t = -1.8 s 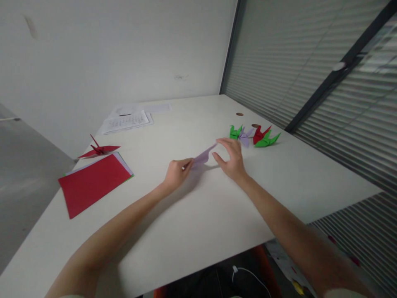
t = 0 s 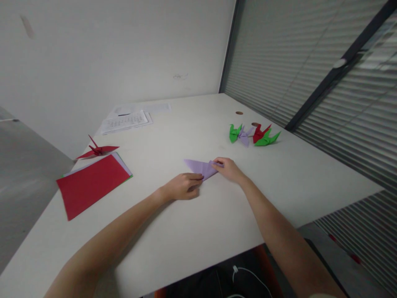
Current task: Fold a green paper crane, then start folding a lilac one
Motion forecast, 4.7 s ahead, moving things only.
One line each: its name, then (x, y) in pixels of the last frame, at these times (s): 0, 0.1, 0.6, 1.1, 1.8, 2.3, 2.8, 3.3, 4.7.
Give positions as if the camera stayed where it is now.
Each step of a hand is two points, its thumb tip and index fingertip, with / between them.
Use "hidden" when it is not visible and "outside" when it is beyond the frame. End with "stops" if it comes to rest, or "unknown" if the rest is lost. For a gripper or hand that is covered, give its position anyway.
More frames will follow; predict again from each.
left hand: (197, 190)/(204, 186) (194, 188)/(204, 186) (194, 186)/(205, 186) (193, 181)/(206, 178) (197, 183)/(206, 182) (197, 182)/(206, 182) (200, 183)/(206, 183) (198, 185)/(208, 181) (198, 186)/(210, 181)

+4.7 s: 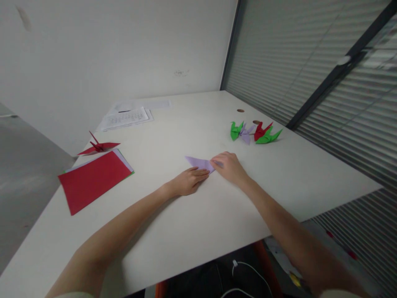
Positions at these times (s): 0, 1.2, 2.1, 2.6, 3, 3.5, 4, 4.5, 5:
left hand: (199, 183)/(210, 178) (198, 182)/(210, 177) (198, 181)/(207, 175) (199, 177)/(202, 168) (200, 177)/(199, 166) (201, 178)/(200, 174) (206, 180)/(201, 168) (206, 182)/(205, 171) (207, 182)/(203, 171)
right hand: (210, 162)/(209, 165) (216, 177)/(214, 170) (205, 173)/(199, 172) (211, 170)/(209, 169) (205, 175)/(208, 167) (206, 175)/(208, 167) (206, 175)/(207, 167) (204, 179)/(205, 169) (205, 179)/(204, 169)

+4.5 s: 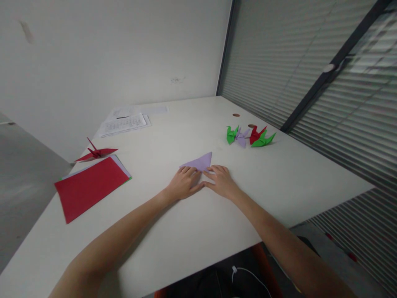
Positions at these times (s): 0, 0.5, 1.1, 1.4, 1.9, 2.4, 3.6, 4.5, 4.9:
left hand: (204, 185)/(202, 175) (204, 185)/(200, 175) (204, 187)/(199, 173) (205, 188)/(200, 173) (204, 186)/(196, 171) (205, 185)/(187, 173) (203, 185)/(200, 172) (202, 183)/(200, 173) (196, 180)/(195, 174)
right hand: (202, 182)/(202, 173) (202, 183)/(201, 173) (202, 183)/(201, 173) (202, 183)/(201, 172) (202, 184)/(202, 174) (202, 183)/(202, 174) (202, 183)/(202, 174) (202, 180)/(198, 173) (205, 167)/(200, 161)

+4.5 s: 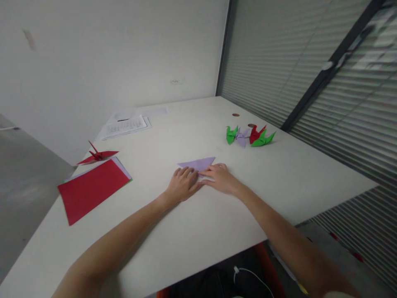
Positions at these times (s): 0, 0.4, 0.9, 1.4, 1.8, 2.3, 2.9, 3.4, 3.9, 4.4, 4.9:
lilac origami paper: (199, 165) (197, 167) (194, 160) (184, 160) (194, 163) (194, 162) (196, 164) (193, 174) (190, 171) (190, 173) (190, 178)
left hand: (202, 184)/(200, 174) (196, 180)/(195, 175) (188, 170)/(187, 161) (178, 163)/(166, 153) (186, 166)/(187, 163) (178, 158)/(182, 159) (181, 161)/(190, 165) (182, 161)/(190, 165) (180, 162)/(189, 165) (180, 162)/(189, 164) (184, 163)/(189, 167)
right hand: (202, 180)/(199, 173) (205, 167)/(200, 161) (209, 158)/(207, 157) (202, 165)/(198, 170) (201, 160)/(199, 160) (201, 160)/(200, 162) (199, 162)/(201, 166) (192, 173)/(196, 174) (192, 177)/(193, 173) (192, 172)/(193, 172) (189, 179)/(193, 179)

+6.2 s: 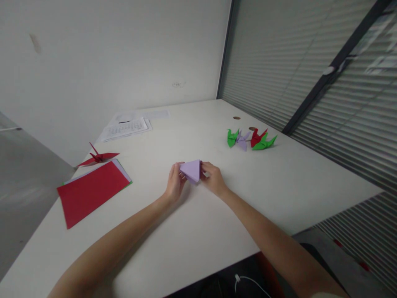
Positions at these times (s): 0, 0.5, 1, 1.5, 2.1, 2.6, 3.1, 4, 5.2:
lilac origami paper: (192, 171) (197, 177) (197, 174) (197, 180) (199, 181) (200, 183) (199, 182) (202, 200) (203, 182)
left hand: (179, 163)/(185, 166) (186, 166)/(190, 167) (187, 166)/(188, 167) (192, 169)/(191, 174) (189, 167)/(192, 169) (193, 171)/(193, 180) (191, 169)/(193, 177) (201, 182)/(199, 191) (196, 177)/(198, 186)
right hand: (196, 171)/(196, 176) (195, 185)/(188, 186) (209, 158)/(203, 166) (199, 166)/(200, 167) (201, 165)/(202, 167) (199, 168)/(200, 171) (200, 167)/(199, 171) (196, 178)/(196, 179) (202, 169)/(203, 171)

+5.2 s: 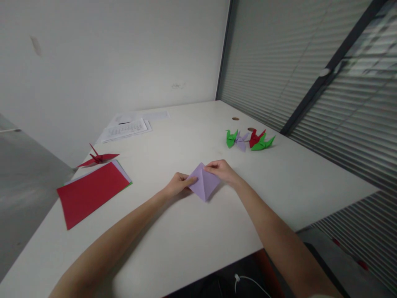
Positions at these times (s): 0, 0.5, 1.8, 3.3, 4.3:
lilac origami paper: (203, 182) (202, 179) (193, 180) (195, 170) (197, 167)
left hand: (197, 177)/(198, 186) (194, 174)/(194, 181) (189, 167)/(191, 168) (187, 166)/(188, 169) (184, 165)/(188, 170)
right hand: (202, 169)/(203, 171) (204, 167)/(205, 169) (202, 169)/(203, 174) (200, 170)/(201, 169) (204, 163)/(205, 162)

